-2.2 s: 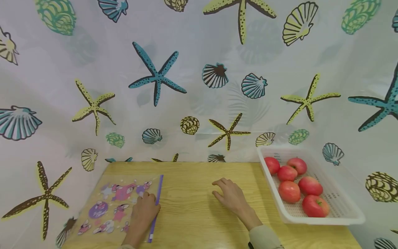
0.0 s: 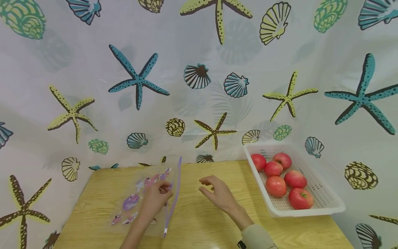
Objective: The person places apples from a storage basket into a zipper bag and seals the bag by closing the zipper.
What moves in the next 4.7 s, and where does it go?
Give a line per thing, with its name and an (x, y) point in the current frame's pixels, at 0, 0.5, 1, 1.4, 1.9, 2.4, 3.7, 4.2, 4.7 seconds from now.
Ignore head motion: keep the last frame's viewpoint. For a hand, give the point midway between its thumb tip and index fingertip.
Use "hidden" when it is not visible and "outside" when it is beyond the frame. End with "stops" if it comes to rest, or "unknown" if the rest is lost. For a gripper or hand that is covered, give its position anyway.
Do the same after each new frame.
clear zipper bag with purple zip and cartoon print: (144, 199) (157, 198) (159, 199) (165, 198) (172, 189) (166, 185) (167, 190) stops
left hand: (174, 186) (184, 184) (185, 182) (181, 178) (174, 169) (161, 164) (170, 170) stops
right hand: (201, 181) (194, 176) (191, 175) (193, 176) (198, 178) (201, 182) (199, 181) (212, 182) (229, 179)

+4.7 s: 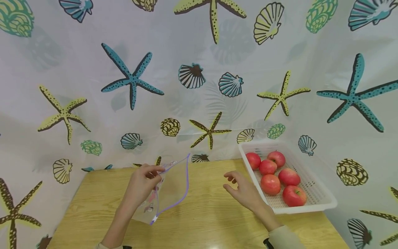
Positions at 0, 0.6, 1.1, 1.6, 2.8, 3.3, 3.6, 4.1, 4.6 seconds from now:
red apple: (294, 196) (294, 196) (294, 196) (294, 196) (293, 196) (292, 195) (294, 192) (289, 185) (274, 176)
right hand: (224, 178) (241, 176) (257, 178) (268, 182) (281, 193) (280, 194) (283, 191) (278, 184) (262, 180)

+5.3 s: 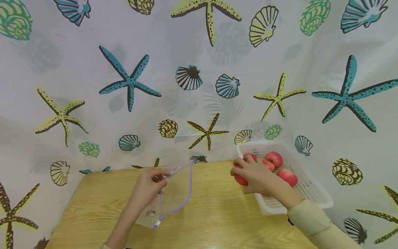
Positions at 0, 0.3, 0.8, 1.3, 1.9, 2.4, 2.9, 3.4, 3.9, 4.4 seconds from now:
red apple: (244, 175) (234, 174) (218, 173) (196, 177) (183, 183) (181, 196) (151, 202) (149, 202) stops
right hand: (237, 178) (228, 177) (213, 177) (194, 182) (183, 187) (180, 182) (200, 173) (224, 165) (235, 164) (243, 167)

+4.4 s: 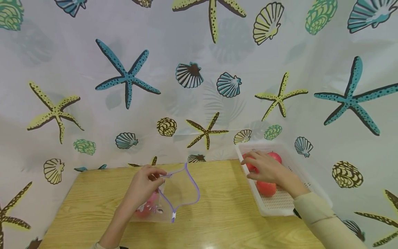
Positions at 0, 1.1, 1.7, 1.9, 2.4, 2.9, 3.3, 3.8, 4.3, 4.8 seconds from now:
red apple: (266, 187) (266, 187) (266, 186) (265, 186) (265, 185) (265, 185) (265, 185) (266, 178) (262, 171) (255, 169)
right hand: (243, 168) (257, 177) (257, 181) (257, 181) unknown

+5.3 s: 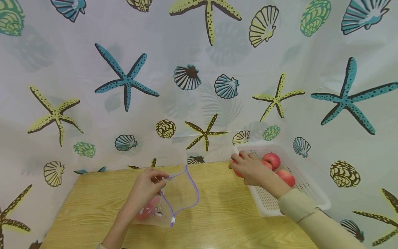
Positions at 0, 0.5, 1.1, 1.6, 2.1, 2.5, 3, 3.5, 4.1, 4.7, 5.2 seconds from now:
red apple: (243, 169) (226, 170) (206, 174) (190, 178) (181, 181) (176, 186) (154, 194) (158, 194) (159, 193) stops
right hand: (237, 170) (221, 172) (205, 176) (190, 181) (184, 184) (178, 180) (200, 170) (223, 170) (244, 168) (264, 170) (269, 172)

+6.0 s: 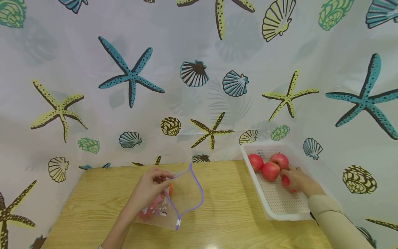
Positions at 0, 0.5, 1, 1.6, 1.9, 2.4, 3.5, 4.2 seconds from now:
red apple: (291, 182) (291, 182) (292, 181) (287, 174) (282, 170) (275, 167) (250, 165) (225, 168)
right hand: (281, 179) (279, 177) (280, 179) (275, 172) (270, 169) (264, 166) (243, 165) (220, 168)

